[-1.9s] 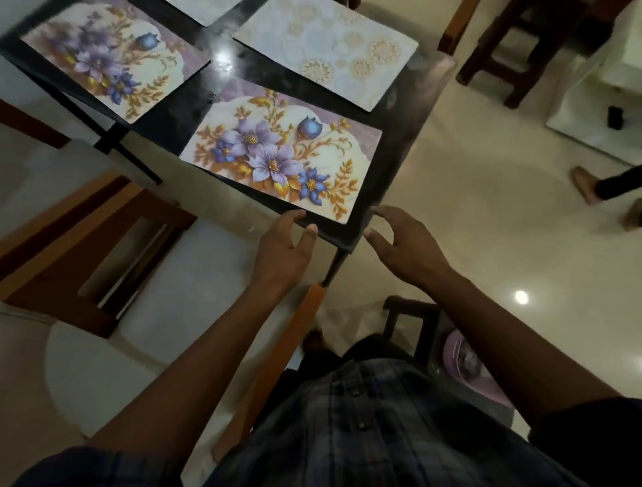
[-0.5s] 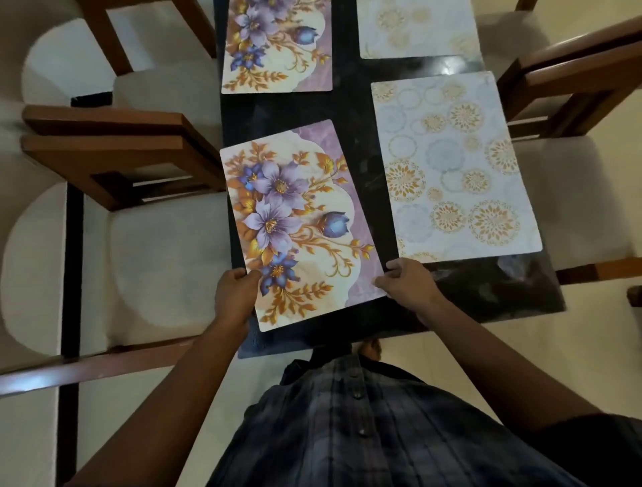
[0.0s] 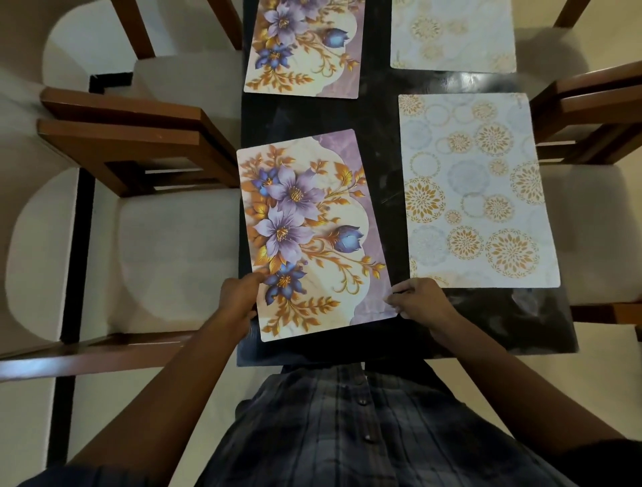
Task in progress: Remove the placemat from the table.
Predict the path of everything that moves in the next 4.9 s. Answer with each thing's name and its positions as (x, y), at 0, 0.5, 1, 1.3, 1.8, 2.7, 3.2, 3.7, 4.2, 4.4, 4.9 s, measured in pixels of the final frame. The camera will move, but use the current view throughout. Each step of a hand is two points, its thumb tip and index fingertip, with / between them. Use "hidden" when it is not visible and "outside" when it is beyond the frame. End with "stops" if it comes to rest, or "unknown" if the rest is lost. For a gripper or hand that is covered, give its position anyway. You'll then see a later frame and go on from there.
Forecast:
purple floral placemat: (313, 231) (316, 228) (350, 217) (432, 199) (473, 192) stops
purple floral placemat: (308, 35) (308, 35) (308, 35) (308, 35) (308, 35) (308, 35) (308, 35) (309, 26) (310, 25) (312, 14) (395, 88)
left hand: (271, 274)/(267, 284) (276, 267)/(269, 267) (301, 243)/(286, 221) (384, 222)/(372, 200) (420, 228)/(423, 205) (404, 209)/(393, 196) (316, 142)/(309, 134) (259, 81)/(257, 86) (259, 74)/(256, 73) (259, 70)/(258, 75) (331, 150)/(335, 134)
right hand: (387, 298)/(390, 298) (394, 285)/(394, 289) (425, 239)/(423, 224) (504, 224)/(506, 208) (529, 229)/(535, 215) (505, 205)/(505, 191) (400, 140)/(403, 130) (352, 84)/(362, 84) (345, 68)/(349, 63) (351, 63)/(355, 52) (467, 156)/(467, 140)

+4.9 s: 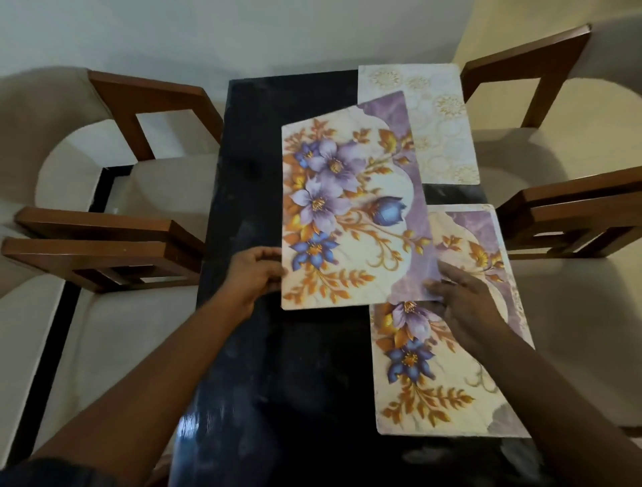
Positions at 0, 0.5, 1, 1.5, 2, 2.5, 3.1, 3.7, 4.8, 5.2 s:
purple floral placemat: (355, 205) (440, 298) (444, 311) (444, 315) (444, 315) (444, 315) (444, 315) hidden hidden hidden
white placemat with gold circles: (421, 120) (421, 120) (421, 120) (421, 120) (421, 120) (411, 120) (441, 171) (436, 280) (443, 284) (443, 284)
left hand: (283, 276)/(288, 259) (378, 376)/(377, 358) (381, 388)/(379, 370) (365, 304)/(362, 295) (371, 188)/(354, 178) (368, 169)/(364, 168) (383, 220)/(381, 218) (406, 412)/(392, 398) outside outside
right hand: (427, 284)/(426, 266) (534, 400)/(529, 381) (540, 409)/(538, 401) (523, 308)/(521, 317) (474, 190)/(475, 188) (472, 156)/(481, 149) (522, 237)/(519, 221) (564, 407)/(558, 388) outside outside

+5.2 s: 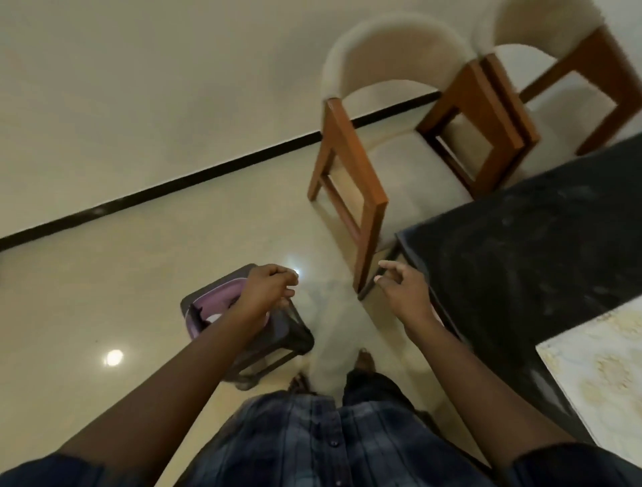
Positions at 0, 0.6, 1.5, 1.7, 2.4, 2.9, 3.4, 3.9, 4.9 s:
pink plastic basket: (221, 306) (221, 306) (222, 309) (225, 303) (328, 249) (478, 237) (529, 242) (524, 244) (520, 246)
left hand: (292, 280)/(295, 283) (184, 304)/(187, 304) (178, 315)/(188, 315) (174, 305)/(189, 306) (270, 216)/(286, 233) (434, 182)/(438, 205) (507, 183)/(507, 205) (506, 187)/(512, 201) (630, 350)/(619, 344)
right hand: (378, 278)/(381, 263) (282, 275)/(281, 267) (252, 295)/(254, 293) (257, 292)/(260, 290) (372, 257)/(373, 249) (536, 260)/(534, 251) (589, 263)/(583, 260) (585, 268)/(583, 270) outside

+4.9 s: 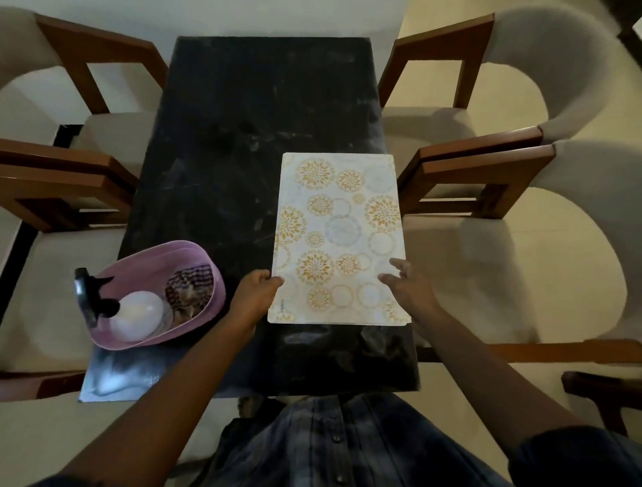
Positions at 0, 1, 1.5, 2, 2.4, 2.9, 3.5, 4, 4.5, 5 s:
white placemat with gold circles: (339, 234) (336, 235) (337, 235) (338, 234) (338, 234) (332, 217) (180, 242) outside outside outside
left hand: (280, 277)/(279, 273) (301, 282)/(275, 283) (290, 289)/(276, 288) (290, 290)/(275, 289) (297, 283)/(284, 281) (285, 269)/(285, 243) (71, 412)/(56, 371) outside outside outside
right hand: (381, 272)/(390, 259) (397, 282)/(405, 271) (399, 288)/(406, 277) (406, 288)/(409, 284) (403, 290)/(406, 290) (391, 288)/(393, 285) (277, 328)/(272, 306) outside outside outside

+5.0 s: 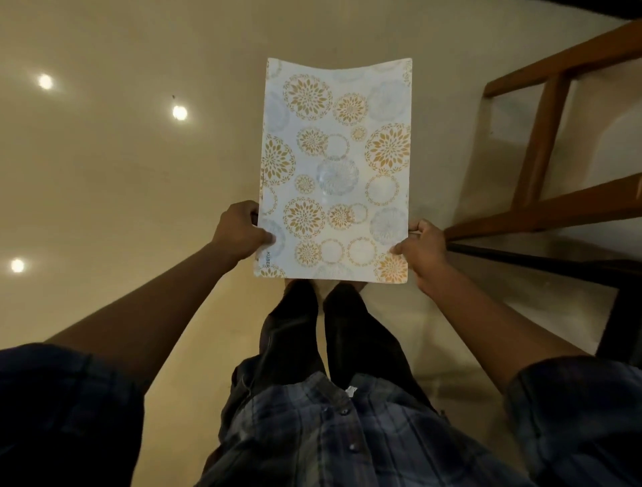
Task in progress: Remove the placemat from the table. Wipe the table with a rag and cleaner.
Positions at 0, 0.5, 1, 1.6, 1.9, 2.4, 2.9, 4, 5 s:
left hand: (273, 242)/(263, 230) (280, 236)/(263, 222) (294, 219)/(288, 201) (523, 346)/(538, 309) outside outside outside outside outside
right hand: (394, 255)/(400, 237) (375, 254)/(386, 239) (355, 236)/(372, 219) (535, 356)/(549, 330) outside outside outside outside outside

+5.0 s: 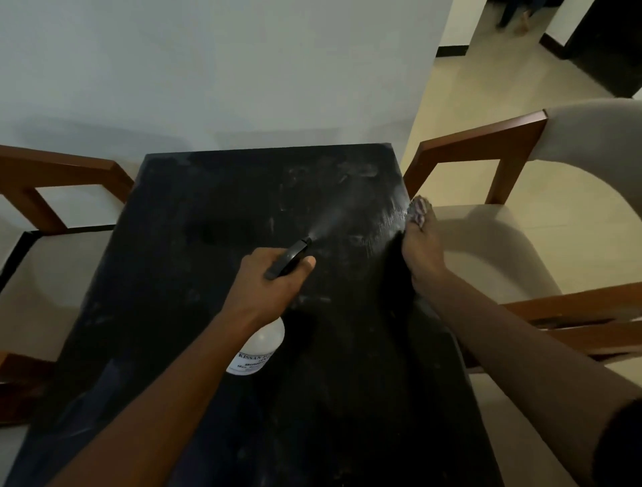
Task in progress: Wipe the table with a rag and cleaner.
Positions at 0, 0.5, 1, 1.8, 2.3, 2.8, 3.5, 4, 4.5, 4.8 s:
white spray bottle with black nozzle: (261, 326) (257, 319) (256, 308) (257, 321) (181, 308) (93, 305) (102, 308) (107, 312) (109, 311) (141, 316)
checkered rag: (418, 211) (303, 207) (334, 149) (278, 221) (376, 183) (237, 217) (168, 236) (200, 153) (150, 156) (110, 238)
left hand: (308, 256)/(293, 282) (291, 246)/(292, 266) (284, 240)/(281, 262) (295, 244)/(292, 256) (211, 229)/(210, 248) (126, 226)/(120, 248) (129, 225)/(126, 237) (124, 227)/(124, 242) (124, 225)/(124, 242) (143, 276)/(142, 276)
right hand: (411, 218)/(417, 202) (299, 226)/(293, 199) (316, 160)/(321, 142) (277, 252)/(265, 229) (341, 184)/(356, 171) (225, 237)/(220, 212) (159, 258)/(147, 245) (180, 166)/(185, 148) (133, 169)/(133, 153) (137, 248)/(138, 238)

